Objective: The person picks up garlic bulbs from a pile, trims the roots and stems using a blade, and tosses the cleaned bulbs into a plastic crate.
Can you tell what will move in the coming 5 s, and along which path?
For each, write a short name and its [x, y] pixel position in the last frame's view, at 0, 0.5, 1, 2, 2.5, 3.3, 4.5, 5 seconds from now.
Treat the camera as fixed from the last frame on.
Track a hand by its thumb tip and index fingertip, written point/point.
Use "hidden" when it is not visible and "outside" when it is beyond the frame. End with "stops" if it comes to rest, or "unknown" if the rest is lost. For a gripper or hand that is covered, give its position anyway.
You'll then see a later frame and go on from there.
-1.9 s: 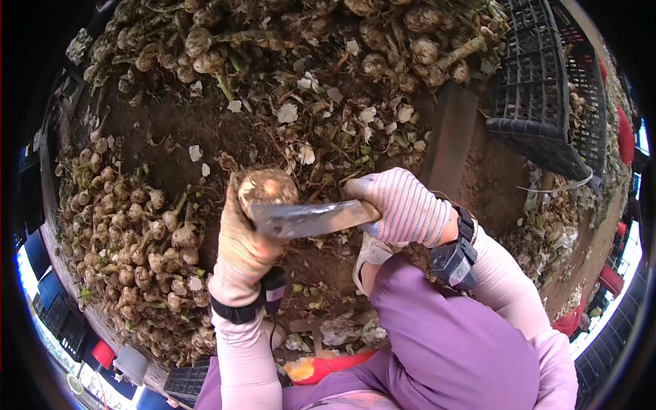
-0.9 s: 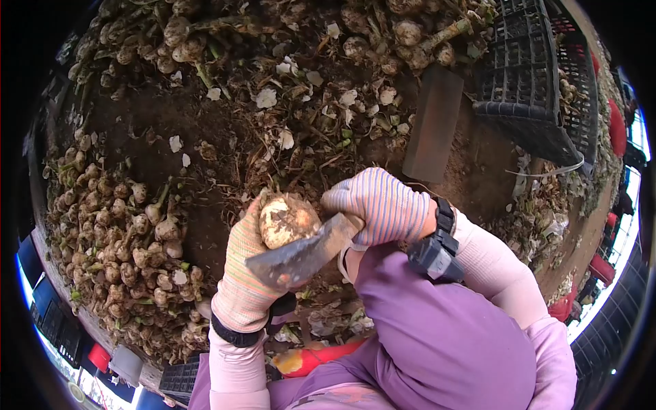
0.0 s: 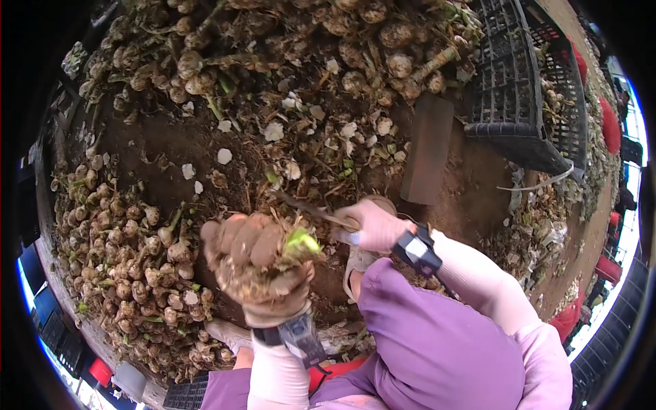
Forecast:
curved knife with wooden handle: [316, 211] [372, 165] [427, 122] [301, 254] [340, 197] [334, 259] [381, 156] [353, 166]
garlic bulb: [190, 65] [190, 65] [186, 61] [291, 217] [283, 240] [315, 243] hidden hidden
garlic bulb: [201, 84] [201, 84] [201, 84] [201, 84] [201, 84] [201, 84] [201, 84] [211, 106]
left hand: [199, 231]/[219, 261] [245, 216]/[222, 211] [196, 62]/[218, 59] [283, 215]/[295, 199] [327, 280]/[292, 210] [314, 250]/[318, 233] [90, 243]/[97, 205] [207, 107]/[219, 97]
right hand: [336, 236]/[341, 230] [359, 211]/[358, 209] [377, 165]/[378, 171] [353, 238]/[335, 216] [366, 216]/[359, 201] [361, 227]/[348, 210] [358, 206]/[361, 210] [356, 204]/[356, 198]

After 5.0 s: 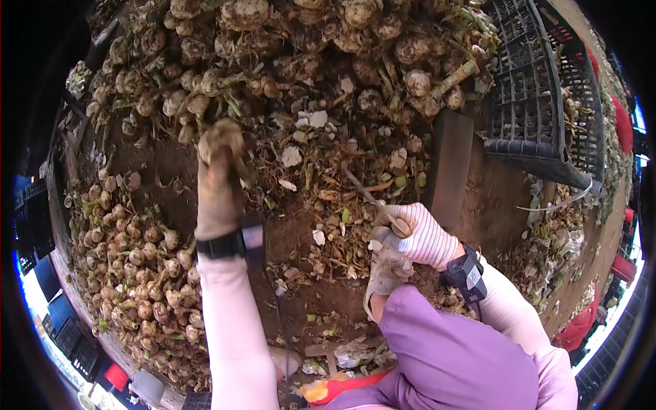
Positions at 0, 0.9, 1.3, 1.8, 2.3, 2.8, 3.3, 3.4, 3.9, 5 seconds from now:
curved knife with wooden handle: [373, 198] [340, 300] [357, 226] [334, 279] [359, 222] [345, 226] [372, 192] [363, 205] [374, 193] [330, 297]
garlic bulb: [221, 140] [326, 282] [309, 282] [322, 260] [297, 279] [287, 301] hidden hidden hidden hidden
small garlic bulb: hidden [181, 190] [181, 190] [181, 190] [181, 190] [181, 190] [181, 190] [173, 189] [277, 187] [277, 187]
garlic bulb: hidden [215, 144] [215, 144] [215, 144] [215, 144] [215, 144] [215, 144] [215, 144] [215, 144] [317, 274]
left hand: [217, 146]/[229, 128] [355, 315]/[341, 272] [334, 321]/[312, 253] [363, 290]/[341, 253] [323, 317]/[281, 244] [240, 270]/[253, 273] [156, 241]/[141, 219] [183, 190]/[164, 184] [238, 154]/[221, 153] [326, 280]/[316, 260]
right hand: [377, 238]/[376, 231] [371, 266]/[356, 248] [385, 249]/[376, 233] [376, 266]/[362, 248] [377, 248]/[379, 233] [352, 256]/[348, 248] [363, 248]/[362, 247] [361, 251]/[362, 248] [369, 236]/[369, 235] [370, 266]/[356, 248]

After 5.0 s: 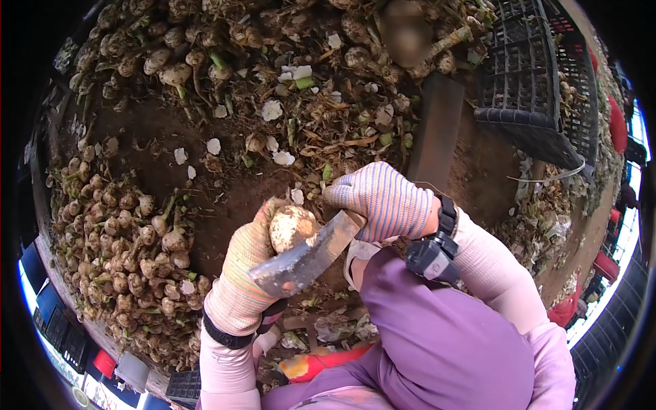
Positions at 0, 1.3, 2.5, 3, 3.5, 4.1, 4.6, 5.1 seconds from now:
curved knife with wooden handle: [308, 256] [352, 135] [292, 236] [329, 177] [299, 248] [339, 167] [311, 183] [353, 138]
garlic bulb: [219, 73] [219, 73] [288, 205] [261, 228] [293, 211] [240, 232] [276, 237] hidden
left hand: [303, 235]/[293, 215] [210, 81]/[197, 75] [289, 207]/[302, 196] [305, 260]/[275, 203] [256, 191]/[296, 191] [207, 225]/[261, 198] [236, 223]/[229, 205] [140, 124]/[141, 102]
right hand: [352, 222]/[337, 202] [339, 187]/[344, 191] [349, 227]/[331, 203] [355, 201]/[351, 185] [348, 223]/[336, 200] [357, 196]/[356, 184] [330, 221]/[326, 213] [341, 194]/[346, 195]

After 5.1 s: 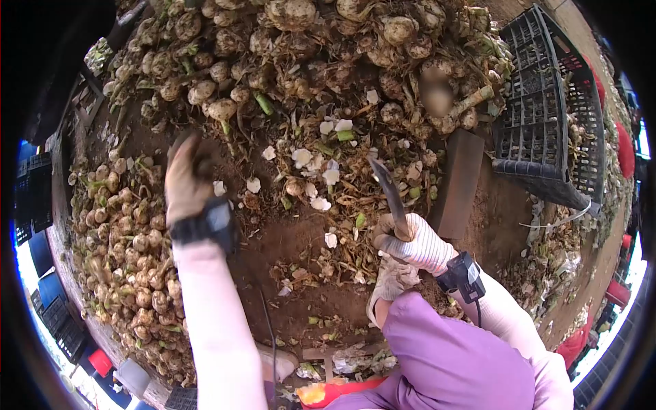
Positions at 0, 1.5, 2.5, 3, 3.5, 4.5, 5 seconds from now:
curved knife with wooden handle: [391, 195] [366, 239] [388, 198] [370, 210] [325, 277] [457, 222] [460, 200]
garlic bulb: [220, 108] [350, 328] hidden hidden hidden hidden hidden
garlic bulb: hidden [224, 146] [224, 146] [234, 161] [328, 256] hidden hidden
left hand: [188, 155]/[188, 133] [354, 335]/[355, 295] [107, 282]/[106, 242] [246, 171]/[238, 159] [337, 275]/[320, 234] [571, 192]/[562, 158] [304, 246]/[270, 190]
right hand: [378, 244]/[381, 244] [390, 244]/[385, 230] [373, 253]/[373, 254] [377, 245]/[377, 238] [378, 267]/[367, 248] [440, 223]/[439, 219] [454, 231]/[470, 216]

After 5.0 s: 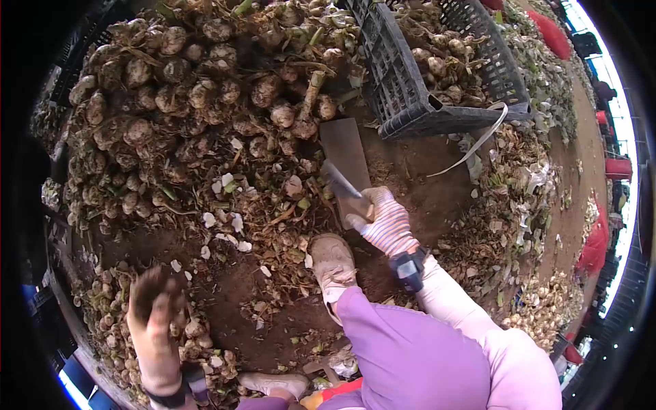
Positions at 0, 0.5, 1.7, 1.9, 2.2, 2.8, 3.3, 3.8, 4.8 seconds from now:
curved knife with wooden handle: [345, 189] [398, 171] [490, 315] [474, 325] [469, 312] [497, 310] [480, 312] [480, 317] [505, 310]
rectangular sharpening stone: [345, 156] [366, 150] [361, 136] stops
right hand: [352, 220]/[365, 198] [404, 203]/[418, 180] [477, 330]/[484, 314] [472, 348]/[483, 326] [469, 337]/[478, 316] [487, 327]/[496, 307] [480, 336]/[487, 317] [478, 339]/[484, 322] [496, 329]/[504, 312]

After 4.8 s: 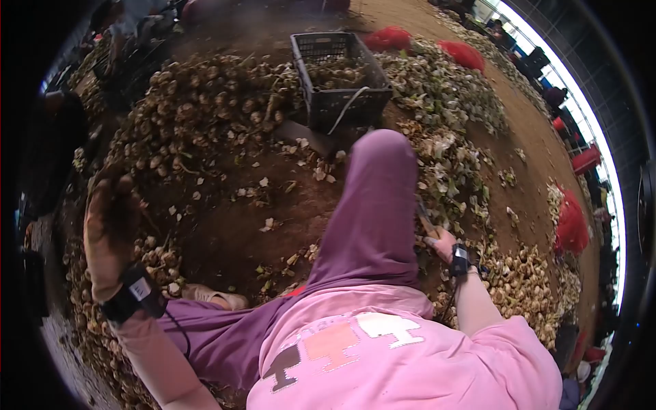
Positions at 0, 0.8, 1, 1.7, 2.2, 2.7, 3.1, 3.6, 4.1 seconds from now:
curved knife with wooden handle: [426, 220] [403, 226] [412, 234] [360, 136] [271, 99] [239, 90] [224, 91] [249, 108] [260, 126]
garlic bulb: hidden hidden hidden hidden [177, 162] [177, 162] [177, 162] [184, 154] [215, 142]
left hand: [91, 216]/[109, 180] [103, 214]/[118, 194] [109, 207]/[124, 193] [202, 189]/[206, 185] [303, 271]/[312, 275] [296, 260]/[313, 268] [287, 231]/[301, 236] [186, 151]/[173, 148] [208, 124]/[215, 128]
right hand: [424, 238]/[432, 230] [406, 247]/[410, 237] [412, 248]/[416, 238] [367, 167]/[369, 160] [265, 115]/[268, 114] [234, 109]/[238, 110] [223, 110]/[223, 110] [250, 123]/[251, 121] [263, 139]/[264, 138]

